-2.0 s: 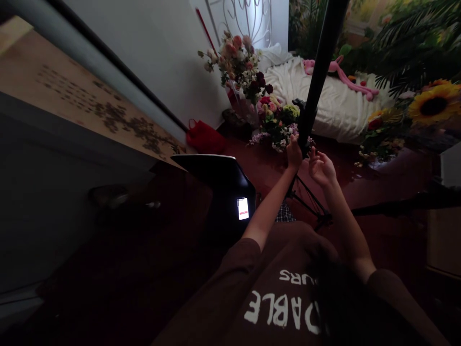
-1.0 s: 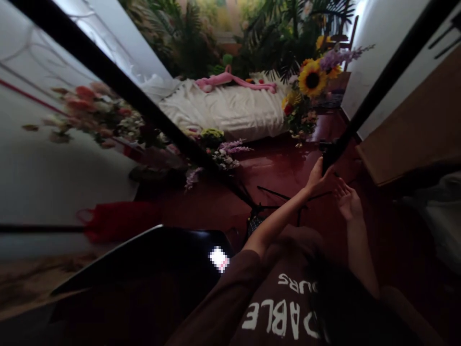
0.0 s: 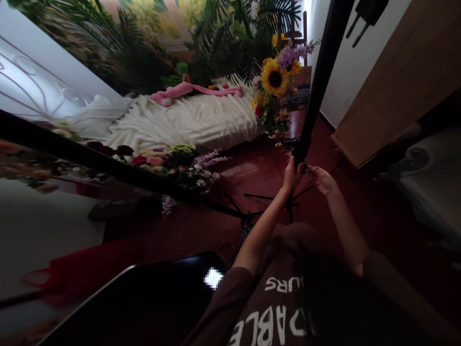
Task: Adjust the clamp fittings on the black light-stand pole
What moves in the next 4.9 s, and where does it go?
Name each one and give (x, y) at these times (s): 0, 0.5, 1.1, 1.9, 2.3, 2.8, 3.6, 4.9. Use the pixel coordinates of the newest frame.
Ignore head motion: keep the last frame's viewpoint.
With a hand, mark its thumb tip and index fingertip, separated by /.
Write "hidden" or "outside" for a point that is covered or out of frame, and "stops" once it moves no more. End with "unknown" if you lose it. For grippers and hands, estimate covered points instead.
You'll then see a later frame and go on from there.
black telescoping light-stand pole: (319, 82) (318, 87) (318, 86) (318, 89) (318, 93) stops
right hand: (308, 167)/(311, 168) (314, 167)/(313, 166) (292, 154)/(299, 150) (307, 150)/(309, 140) (311, 175)/(309, 166) (315, 170)/(309, 166) (311, 172)/(313, 163) (314, 159)/(312, 173)

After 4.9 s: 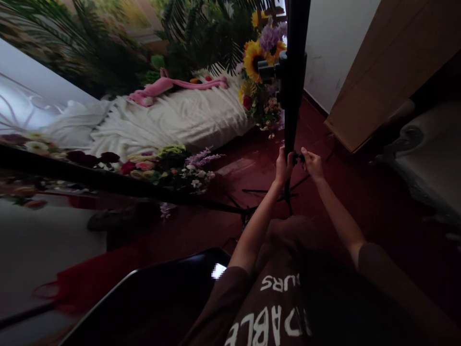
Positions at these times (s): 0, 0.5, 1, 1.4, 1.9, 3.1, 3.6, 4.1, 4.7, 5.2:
black telescoping light-stand pole: (108, 183) (108, 183) outside (11, 133) outside outside outside outside outside outside
black telescoping light-stand pole: (295, 72) (294, 75) (278, 138) stops
black clamp knob: hidden hidden (188, 186) (189, 185) (189, 186) (187, 186) (187, 186) (183, 189) (178, 191) (177, 193)
left hand: (292, 152)/(291, 149) (234, 176)/(240, 177) (146, 200)/(177, 187) (163, 191)/(168, 183) (159, 189)/(171, 184) stops
right hand: (303, 147)/(302, 161) (289, 162)/(284, 164) (217, 172)/(217, 171) (177, 178)/(190, 194) (181, 201)/(193, 190) (4, 175)/outside (57, 188)/(52, 157) (176, 197)/(182, 184) (173, 190)/(185, 185) (178, 199)/(190, 189)

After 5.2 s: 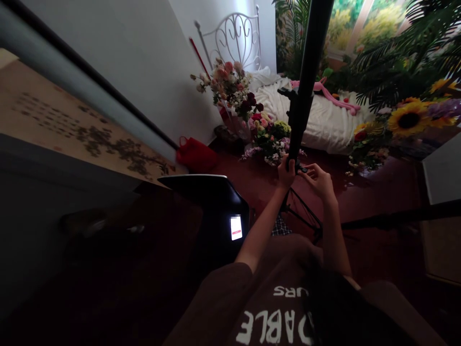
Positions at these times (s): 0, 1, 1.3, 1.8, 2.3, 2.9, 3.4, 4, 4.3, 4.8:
black telescoping light-stand pole: (304, 94) (306, 95) (349, 135) stops
black telescoping light-stand pole: (436, 211) (436, 211) (436, 211) outside outside outside outside outside outside outside
left hand: (292, 159)/(293, 159) (291, 170)/(288, 163) (317, 198)/(309, 188) (399, 218)/(402, 212) (400, 218)/(394, 218) stops
right hand: (298, 173)/(303, 172) (321, 202)/(317, 206) (356, 225)/(352, 226) (408, 236)/(386, 232) (416, 234)/(392, 238) (418, 230)/(400, 245) (396, 227)/(398, 237) (396, 225)/(398, 237) (394, 224)/(395, 233) (397, 231)/(408, 233)

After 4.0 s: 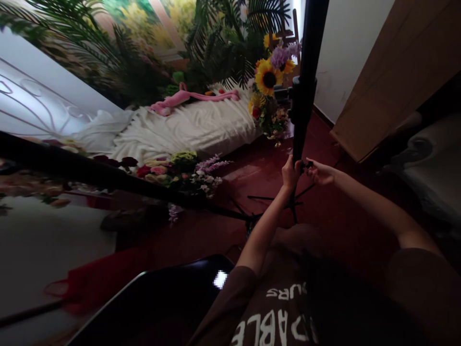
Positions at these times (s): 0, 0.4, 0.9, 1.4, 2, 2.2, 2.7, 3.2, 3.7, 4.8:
black telescoping light-stand pole: (305, 91) (306, 92) (306, 93) (305, 87) (304, 88) (304, 92) (306, 94) (306, 93) (304, 94) (296, 140)
left hand: (299, 159)/(299, 160) (299, 159)/(299, 159) (300, 159)/(299, 160) (301, 159)/(299, 157) (302, 163)/(293, 152) (299, 163)/(291, 152) (301, 160)/(294, 153) (301, 160)/(293, 154) (300, 160)/(292, 154) (192, 224)/(195, 215)
right hand: (307, 161)/(311, 170) (304, 163)/(308, 169) (303, 170)/(309, 165) (284, 106)/(310, 63) (284, 142)/(294, 130) (284, 148)/(294, 134) (307, 174)/(311, 157) (309, 174)/(307, 165) (315, 161)/(307, 165) (275, 189)/(273, 188)

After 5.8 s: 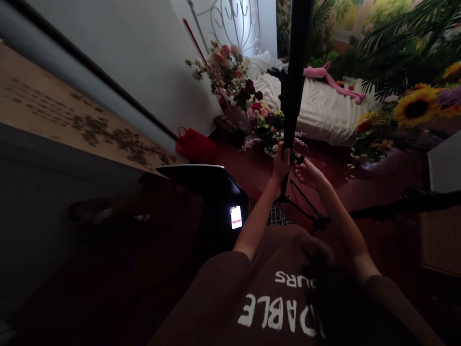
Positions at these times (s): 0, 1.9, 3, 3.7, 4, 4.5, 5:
black telescoping light-stand pole: (294, 82) (295, 81) (294, 86) (295, 88) (296, 85) (295, 85) (295, 97)
left hand: (287, 150)/(289, 145) (286, 147)/(290, 145) (281, 146)/(289, 145) (281, 146)/(288, 146) (282, 147)/(289, 146) (282, 148)/(289, 145) (296, 180)/(291, 178)
right hand: (300, 154)/(296, 166) (281, 110)/(294, 76) (296, 160)/(300, 155) (297, 166)/(299, 158) (297, 162)/(301, 161) (305, 161)/(302, 167) (356, 207)/(353, 203)

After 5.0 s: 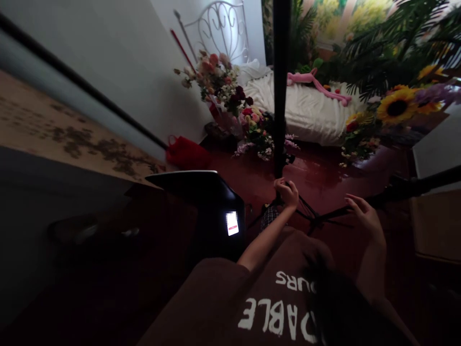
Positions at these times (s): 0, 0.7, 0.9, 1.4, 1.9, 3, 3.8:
black telescoping light-stand pole: (429, 183) outside outside outside outside outside outside
left hand: (290, 179)/(286, 178) (381, 201)/(379, 196) stops
right hand: (349, 200)/(346, 197) (393, 214)/(380, 217) (391, 210)/(380, 213) (385, 213)/(385, 210) (387, 213)/(392, 203) (443, 170)/outside (386, 214)/(392, 206)

